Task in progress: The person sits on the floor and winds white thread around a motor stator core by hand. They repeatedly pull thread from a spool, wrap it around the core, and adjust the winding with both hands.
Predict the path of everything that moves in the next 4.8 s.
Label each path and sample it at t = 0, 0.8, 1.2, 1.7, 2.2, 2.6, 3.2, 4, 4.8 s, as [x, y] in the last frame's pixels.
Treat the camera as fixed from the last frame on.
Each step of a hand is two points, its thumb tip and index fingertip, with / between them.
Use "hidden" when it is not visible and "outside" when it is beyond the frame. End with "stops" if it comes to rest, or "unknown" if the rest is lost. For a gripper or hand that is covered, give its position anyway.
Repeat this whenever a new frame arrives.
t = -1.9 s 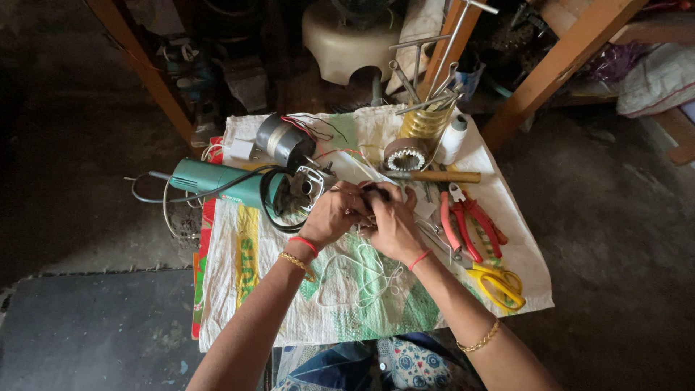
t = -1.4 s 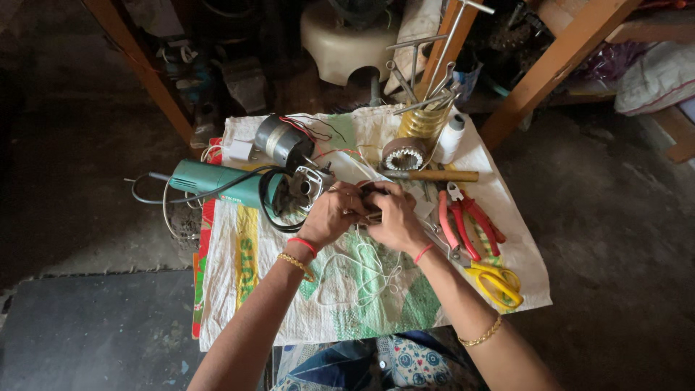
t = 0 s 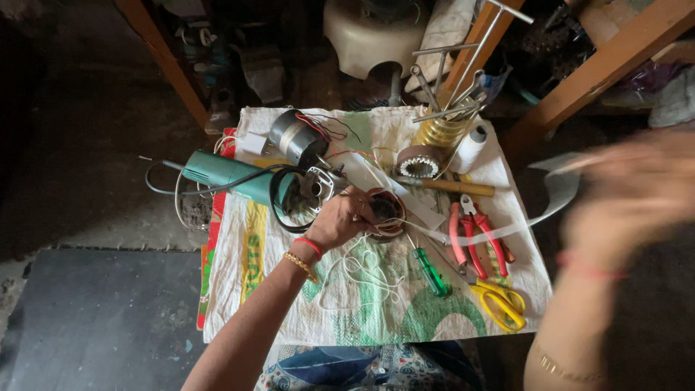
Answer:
length of white thread: [418, 235] [354, 268] [351, 271] [379, 274] [355, 274] [361, 268] [393, 247] [474, 258] [412, 259]

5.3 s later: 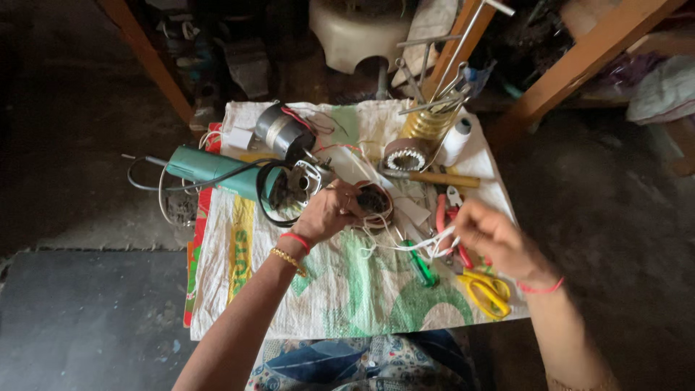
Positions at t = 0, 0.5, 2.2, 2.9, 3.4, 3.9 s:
length of white thread: [418, 243] [352, 258] [511, 162] [396, 235] [395, 236] [498, 197]
right hand: [458, 234]/[459, 240] [349, 341]/[342, 323] [667, 78]/[652, 90] [444, 209]/[439, 200] [434, 221]/[434, 217] unknown

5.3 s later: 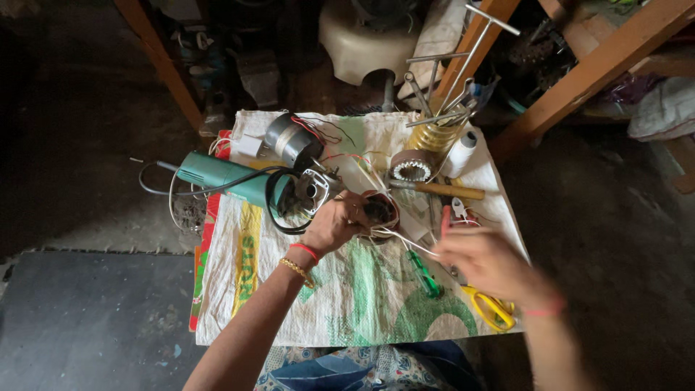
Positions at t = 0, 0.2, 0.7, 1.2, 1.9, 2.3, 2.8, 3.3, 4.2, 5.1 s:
length of white thread: [415, 244] [462, 267] [376, 250] [371, 249] [372, 284] [354, 299] [352, 296] [369, 279] [383, 271] [382, 280]
left hand: [363, 232]/[368, 226] [363, 234]/[370, 225] [364, 235]/[369, 226] [363, 233]/[368, 228] [367, 234]/[373, 225] [367, 233]/[372, 226] [365, 232]/[373, 224] [365, 231]/[365, 224] [374, 236]/[375, 228] [351, 205]/[342, 180]
right hand: [443, 259]/[440, 264] [597, 301]/[591, 297] [430, 231]/[430, 210] [379, 255]/[386, 252] [371, 389]/[373, 386] [375, 274]/[384, 277] [359, 248]/[360, 250] [375, 216]/[370, 220] [397, 205]/[397, 210] [382, 220]/[387, 222]

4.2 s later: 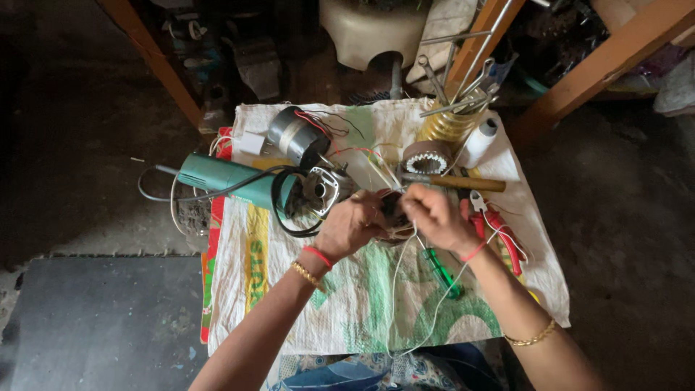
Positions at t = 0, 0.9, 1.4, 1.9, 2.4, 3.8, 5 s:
length of white thread: [395, 277] [395, 289] [397, 290] [392, 288] [392, 285] [393, 302] [395, 303]
left hand: [385, 240]/[385, 231] [359, 209]/[349, 182] [346, 161]/[331, 133] [345, 135]/[332, 104] [338, 120]/[322, 85] [311, 106]/[306, 97] [281, 99]/[267, 82]
right hand: [408, 205]/[408, 211] [393, 224]/[399, 226] stops

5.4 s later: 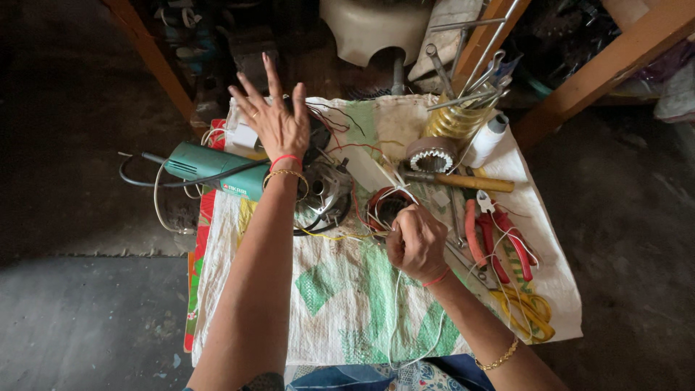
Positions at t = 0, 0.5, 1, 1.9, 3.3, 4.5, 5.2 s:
length of white thread: [395, 304] [396, 303] [396, 305] [396, 303] [399, 275] [396, 273] [400, 278]
left hand: [299, 84]/[265, 58] [293, 84]/[255, 73] [373, 226]/[361, 171] [360, 272]/[363, 240] [387, 238]/[390, 228] [385, 236]/[388, 229] [403, 239]/[407, 223]
right hand: [397, 221]/[400, 226] [397, 221]/[401, 225] [396, 222]/[401, 222] [398, 217]/[399, 218] [425, 199]/[418, 212] [414, 167]/[420, 180] [425, 202]/[432, 216]

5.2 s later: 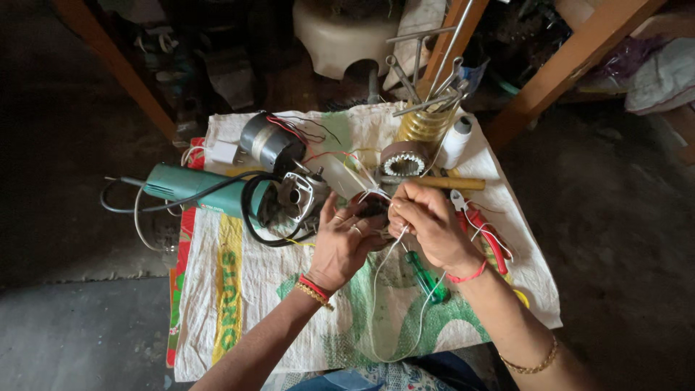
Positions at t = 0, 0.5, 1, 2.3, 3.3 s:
length of white thread: [377, 277] [381, 275] [390, 278] [384, 290] [384, 290]
left hand: [379, 240]/[382, 225] [376, 237]/[381, 229] [377, 238]/[376, 238] [328, 262]/[317, 261] [324, 258]/[316, 257]
right hand: [394, 202]/[402, 215] [378, 284]/[380, 287] [413, 198]/[416, 212] [446, 230]/[450, 220] [441, 226]/[447, 220]

